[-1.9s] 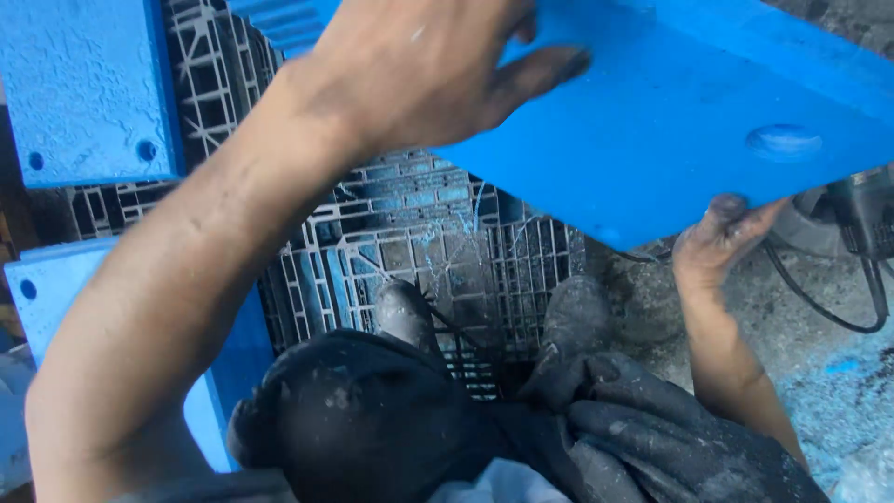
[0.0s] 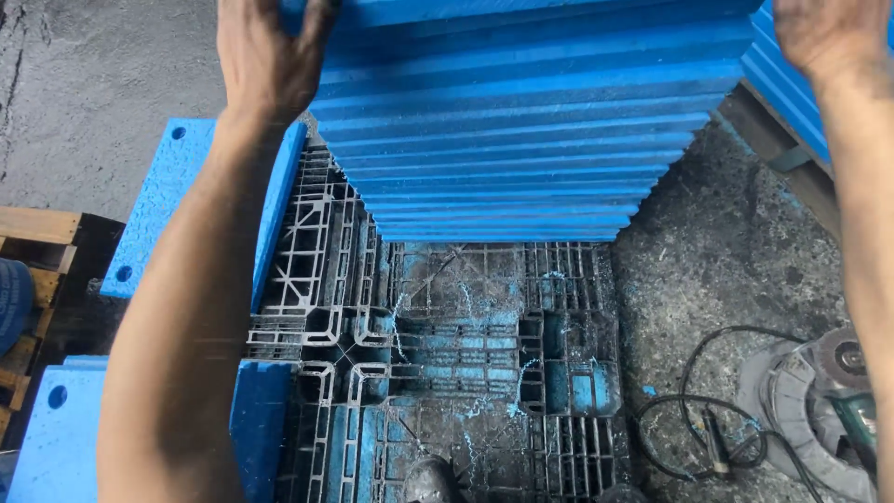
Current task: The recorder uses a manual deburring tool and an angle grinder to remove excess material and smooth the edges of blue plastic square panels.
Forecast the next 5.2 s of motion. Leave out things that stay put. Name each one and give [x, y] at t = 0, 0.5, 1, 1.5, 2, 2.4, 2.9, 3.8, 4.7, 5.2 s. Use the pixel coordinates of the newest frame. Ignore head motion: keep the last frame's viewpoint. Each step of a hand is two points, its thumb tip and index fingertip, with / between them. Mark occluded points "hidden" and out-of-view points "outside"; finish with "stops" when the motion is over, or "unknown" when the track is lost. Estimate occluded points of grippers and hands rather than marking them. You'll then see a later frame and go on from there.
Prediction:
blue plastic square panel: [531, 8] [533, 43] hidden hidden hidden hidden hidden hidden hidden hidden
blue plastic square panel: [73, 440] [73, 440] [126, 467] [145, 497] [268, 479] [400, 456] [579, 424] [571, 449] stops
manual deburring tool: [715, 442] [715, 442] [715, 442] [715, 442] [715, 442] [715, 442] [715, 442] [852, 465] [782, 497] outside
left hand: outside [308, 30]/[261, 1] [250, 390]/[198, 376] [229, 410]/[195, 394] outside/[397, 502] outside [435, 493]/outside outside/[652, 486] outside/[677, 498] [638, 499]/[675, 489]
right hand: [803, 8]/[807, 21] [801, 48]/[803, 52] [728, 409]/[707, 373] [673, 422]/[663, 395] [429, 432]/[435, 429] [564, 454]/[575, 438] outside [823, 484]/[838, 470] outside/[805, 499] outside/[798, 502]

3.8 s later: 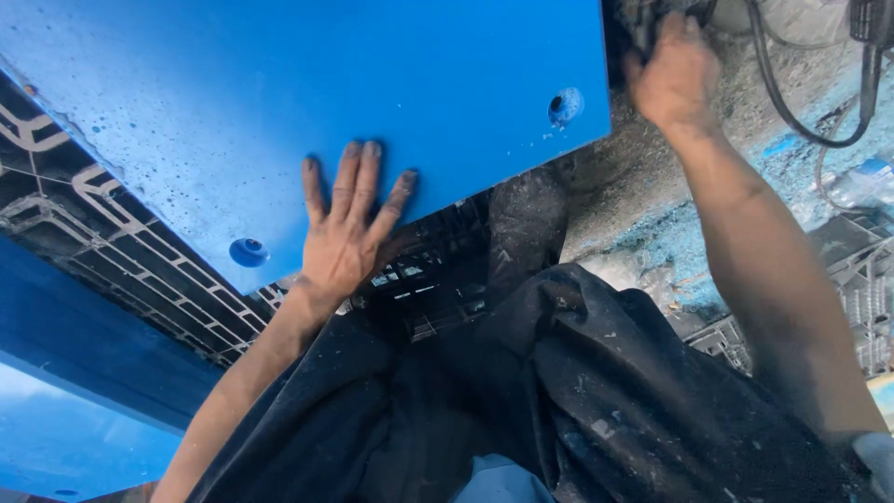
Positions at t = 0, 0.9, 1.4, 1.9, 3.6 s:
manual deburring tool: [684, 14] [551, 112] [551, 130] [496, 139] outside
left hand: [400, 226]/[397, 166] [400, 191]/[439, 166] [401, 184]/[430, 157] [392, 193]/[436, 156] [440, 209]/[474, 163]
right hand: [647, 59]/[669, 30] [587, 122]/[586, 100] [581, 150]/[575, 109] [519, 149]/[518, 138] outside

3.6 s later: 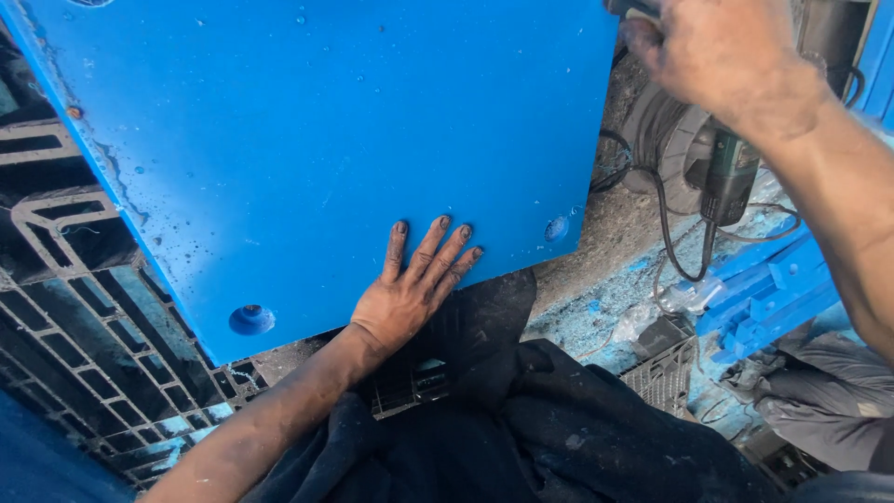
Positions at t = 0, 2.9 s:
left hand: [429, 284]/[479, 251] [464, 261]/[518, 241]

